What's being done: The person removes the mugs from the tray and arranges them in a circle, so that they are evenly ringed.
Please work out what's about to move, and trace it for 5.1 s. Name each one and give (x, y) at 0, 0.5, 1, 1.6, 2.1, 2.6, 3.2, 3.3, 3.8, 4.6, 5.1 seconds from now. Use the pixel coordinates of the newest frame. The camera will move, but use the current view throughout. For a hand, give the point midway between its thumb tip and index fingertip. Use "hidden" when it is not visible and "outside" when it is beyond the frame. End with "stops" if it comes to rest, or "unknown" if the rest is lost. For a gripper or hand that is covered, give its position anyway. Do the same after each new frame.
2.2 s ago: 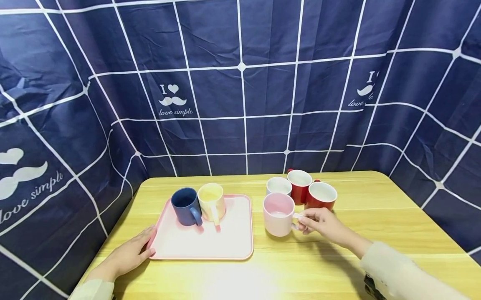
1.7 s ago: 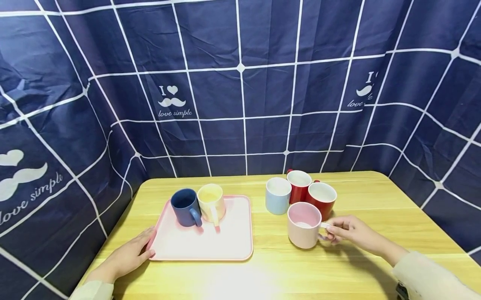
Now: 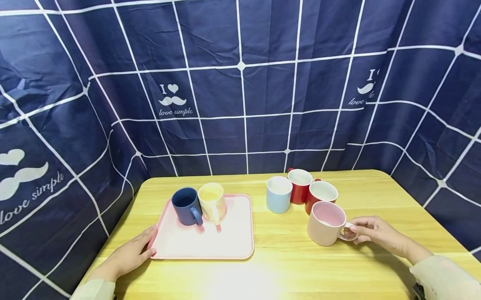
pale yellow mug: (213, 202) (213, 202) (213, 202) (213, 202) (213, 202) (213, 202) (213, 202) (213, 202) (211, 201) (211, 201) (222, 187)
right hand: (358, 231) (361, 208) (351, 176) (304, 161) (268, 172) (243, 196) (229, 213) (226, 215) (218, 219) (222, 217) (234, 205)

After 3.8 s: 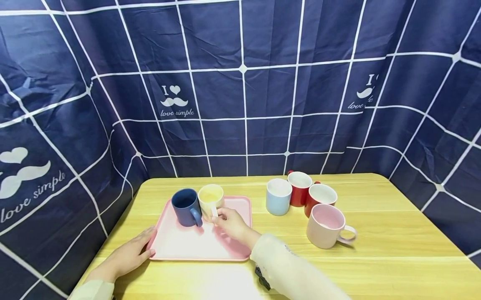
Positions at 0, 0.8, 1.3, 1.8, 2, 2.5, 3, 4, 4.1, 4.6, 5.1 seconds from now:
pale yellow mug: (211, 203) (211, 202) (222, 188) (243, 191) (250, 197) (271, 213) (288, 224) (301, 231) stops
right hand: (218, 220) (222, 219) (234, 206) (258, 212) (267, 217) (293, 235) (312, 247) (326, 256) (326, 255) (325, 253) (337, 245)

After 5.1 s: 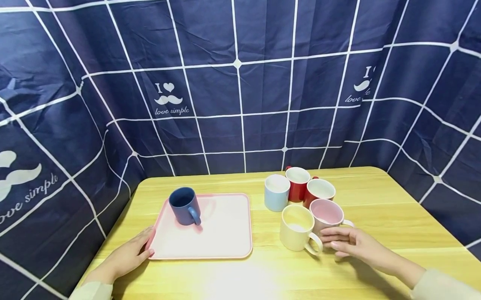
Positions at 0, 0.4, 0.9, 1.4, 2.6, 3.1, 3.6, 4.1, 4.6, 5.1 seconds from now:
right hand: (336, 240) (341, 223) (329, 185) (306, 163) (234, 173) (218, 192) (206, 208) (197, 218) stops

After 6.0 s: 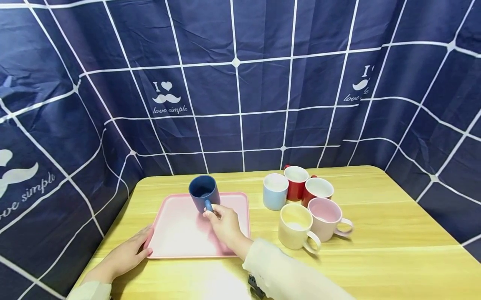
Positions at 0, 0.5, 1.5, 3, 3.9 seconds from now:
dark blue mug: (204, 193) (222, 196) (256, 206) (268, 210) (268, 209)
right hand: (210, 213) (224, 218) (259, 225) (271, 228) unknown

